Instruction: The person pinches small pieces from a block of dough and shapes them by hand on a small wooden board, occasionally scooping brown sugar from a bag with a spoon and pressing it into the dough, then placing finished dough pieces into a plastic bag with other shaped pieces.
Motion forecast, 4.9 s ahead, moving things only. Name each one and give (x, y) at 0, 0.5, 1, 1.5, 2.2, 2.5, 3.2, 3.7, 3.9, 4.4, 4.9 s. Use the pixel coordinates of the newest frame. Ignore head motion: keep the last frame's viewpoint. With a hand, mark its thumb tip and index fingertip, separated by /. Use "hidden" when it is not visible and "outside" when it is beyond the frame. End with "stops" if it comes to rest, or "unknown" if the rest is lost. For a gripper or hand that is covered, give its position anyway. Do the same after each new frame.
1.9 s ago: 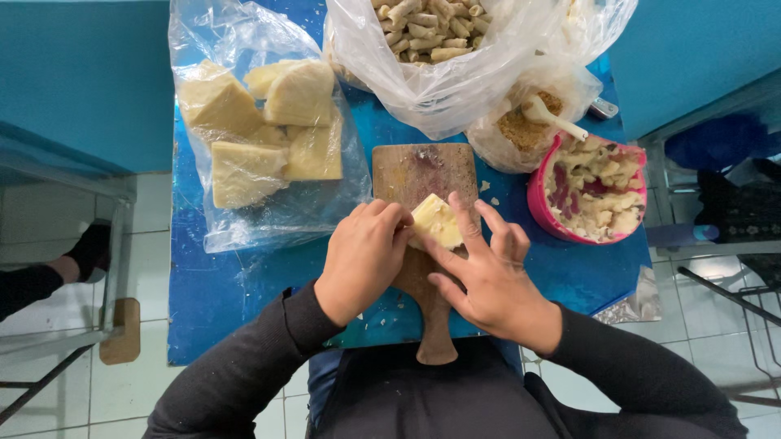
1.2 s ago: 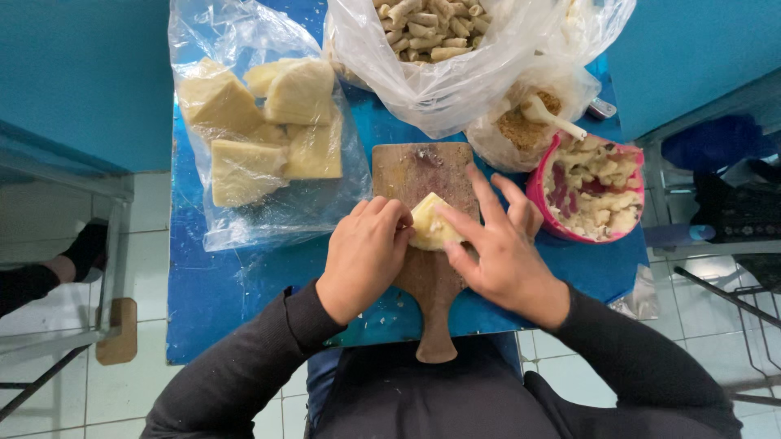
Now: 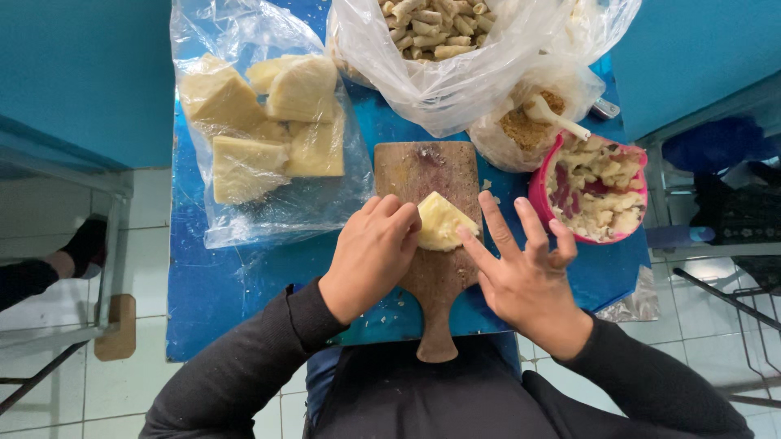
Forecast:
white plastic spoon: (553, 118) (553, 118) (553, 118) (635, 165) (596, 143) (585, 151) (530, 215) (472, 279) (485, 267) (568, 175) (568, 175)
thin yellow dough wrapper: (442, 222) (440, 222) (442, 236) (532, 319) (463, 312) (458, 317) (487, 280) (464, 286) (454, 295) (468, 352) (495, 302)
left hand: (414, 232)/(412, 229) (413, 237)/(418, 230) (417, 246)/(419, 239) (495, 322)/(499, 308) (425, 317)/(432, 296) (425, 326)/(432, 299) (458, 285)/(462, 257) (442, 295)/(444, 265) (435, 295)/(439, 267) (440, 360)/(463, 334) (481, 317)/(496, 286)
right hand: (485, 258)/(463, 227) (492, 252)/(449, 231) (503, 266)/(472, 238) (682, 201)/(686, 175) (638, 127)/(632, 129) (637, 136)/(621, 143) (603, 204)/(582, 211) (495, 342)/(496, 334) (523, 332)/(515, 333) (525, 325)/(527, 313) (523, 317)/(523, 302)

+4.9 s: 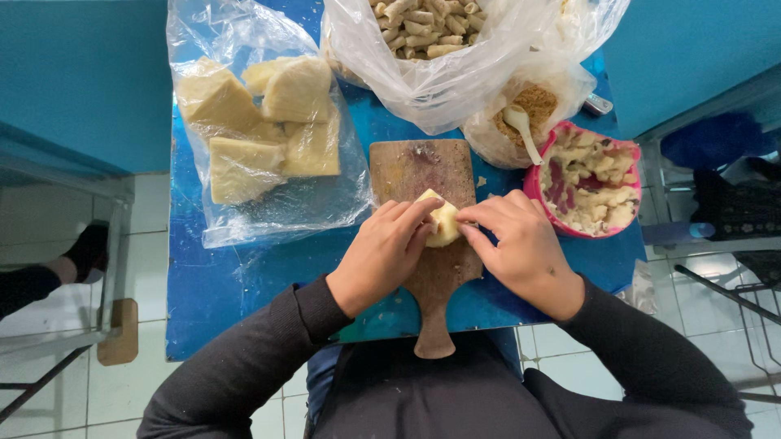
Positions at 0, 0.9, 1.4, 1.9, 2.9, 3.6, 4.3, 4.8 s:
thin yellow dough wrapper: (441, 219) (440, 210) (432, 215) (425, 220) (460, 195) (457, 206) (476, 206) (462, 191)
left hand: (429, 231)/(439, 204) (428, 233)/(441, 217) (418, 240)/(430, 231) (413, 235)/(422, 229) (452, 210)/(450, 206) (446, 222)/(452, 214) (461, 228)/(468, 223) (452, 206)/(457, 199)
right hand: (464, 232)/(463, 219) (451, 226)/(449, 205) (451, 237)/(437, 214) (445, 247)/(434, 229) (466, 204)/(476, 203) (466, 222)/(463, 218) (488, 228)/(483, 220) (474, 204)/(469, 197)

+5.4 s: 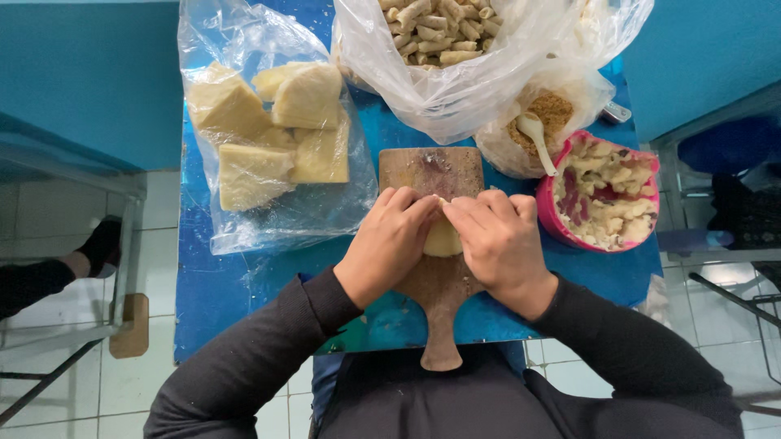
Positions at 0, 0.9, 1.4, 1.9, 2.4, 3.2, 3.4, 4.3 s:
thin yellow dough wrapper: (441, 202) (448, 223) stops
left hand: (431, 220)/(439, 202) (441, 229)/(453, 186) (433, 216)/(435, 196) (436, 218)/(440, 201) (439, 229)/(453, 207) stops
right hand: (459, 226)/(445, 204) (468, 220)/(461, 209) (587, 219)/(555, 209) (568, 218)/(567, 198) (552, 224)/(551, 208) (482, 262)/(447, 220) (490, 249)/(454, 219) (491, 257)/(453, 222)

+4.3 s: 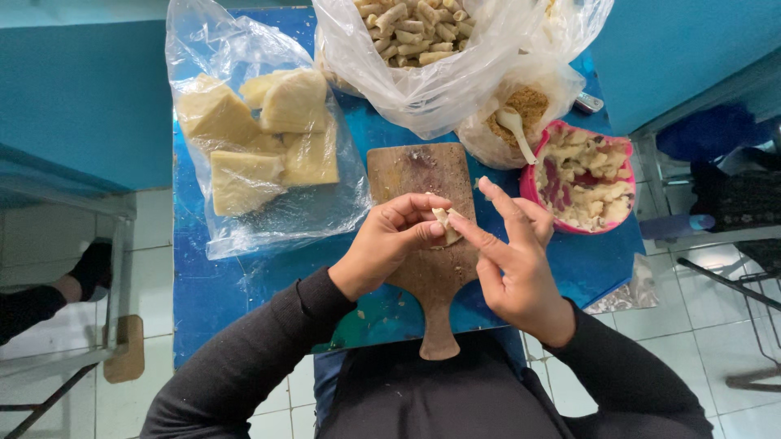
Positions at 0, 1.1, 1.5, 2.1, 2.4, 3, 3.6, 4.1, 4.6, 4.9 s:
thin yellow dough wrapper: (445, 224) (442, 221) (440, 218) (435, 211) (444, 196) hidden hidden hidden hidden hidden
left hand: (438, 228)/(449, 206) (439, 226)/(447, 206) (438, 222)/(445, 203) (430, 217)/(436, 196) (435, 195)/(421, 167) (444, 28)/outside (413, 229)/(404, 220) (411, 236)/(401, 223) (412, 236)/(405, 222) (410, 235)/(407, 221)
right hand: (490, 254)/(451, 221) (508, 241)/(461, 227) (507, 244)/(460, 224) (481, 245)/(448, 217) (483, 254)/(447, 235) (493, 248)/(466, 222) (499, 251)/(473, 232) (574, 169)/(550, 163) (582, 183)/(564, 177) (579, 188)/(557, 180)

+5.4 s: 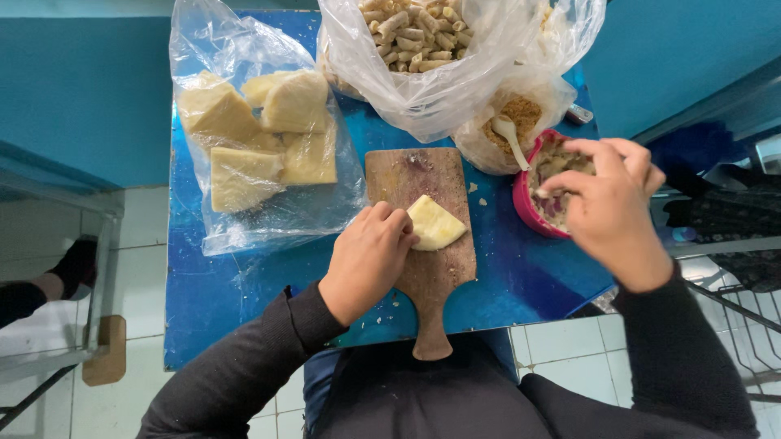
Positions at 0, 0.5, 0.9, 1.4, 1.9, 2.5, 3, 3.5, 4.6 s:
white plastic spoon: (511, 138) (511, 138) (511, 138) (511, 138) (511, 138) (511, 138) (511, 138) (511, 138) (517, 103)
left hand: (413, 237)/(404, 232) (411, 235)/(401, 230) (408, 236)/(396, 226) (406, 236)/(394, 228) (402, 236)/(392, 228) (394, 232)/(389, 220) (394, 232)/(389, 219) (403, 229)/(392, 223) (411, 231)/(399, 225)
right hand: (572, 195)/(544, 196) (466, 219)/(433, 197) (465, 210)/(432, 185) (461, 214)/(428, 188) (474, 243)/(433, 218) (466, 250)/(424, 235) (461, 241)/(422, 223) (477, 238)/(450, 210) (520, 110)/(515, 94)

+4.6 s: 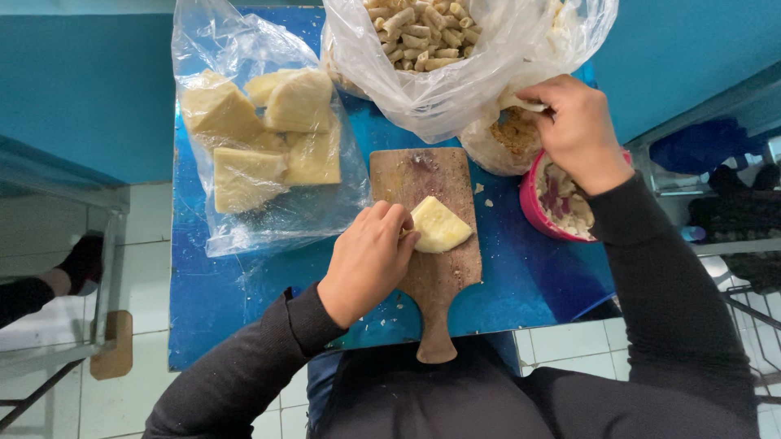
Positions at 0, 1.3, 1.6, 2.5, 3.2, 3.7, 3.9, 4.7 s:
white plastic spoon: (525, 102) (490, 191) (467, 232) (538, 118) (494, 201) (502, 210) (565, 124) (520, 134)
left hand: (416, 236)/(405, 230) (417, 239)/(411, 231) (418, 234)/(413, 217) (417, 233)/(418, 216) (418, 234)/(419, 216) (419, 234)/(420, 216) (423, 234)/(425, 216) (431, 236)/(434, 220)
right hand: (529, 112)/(524, 95) (517, 178)/(506, 180) (481, 247)/(469, 228) (557, 104)/(551, 111) (523, 192)/(512, 190) (526, 230)/(516, 229) (563, 139)/(568, 125) (465, 239)/(474, 233)

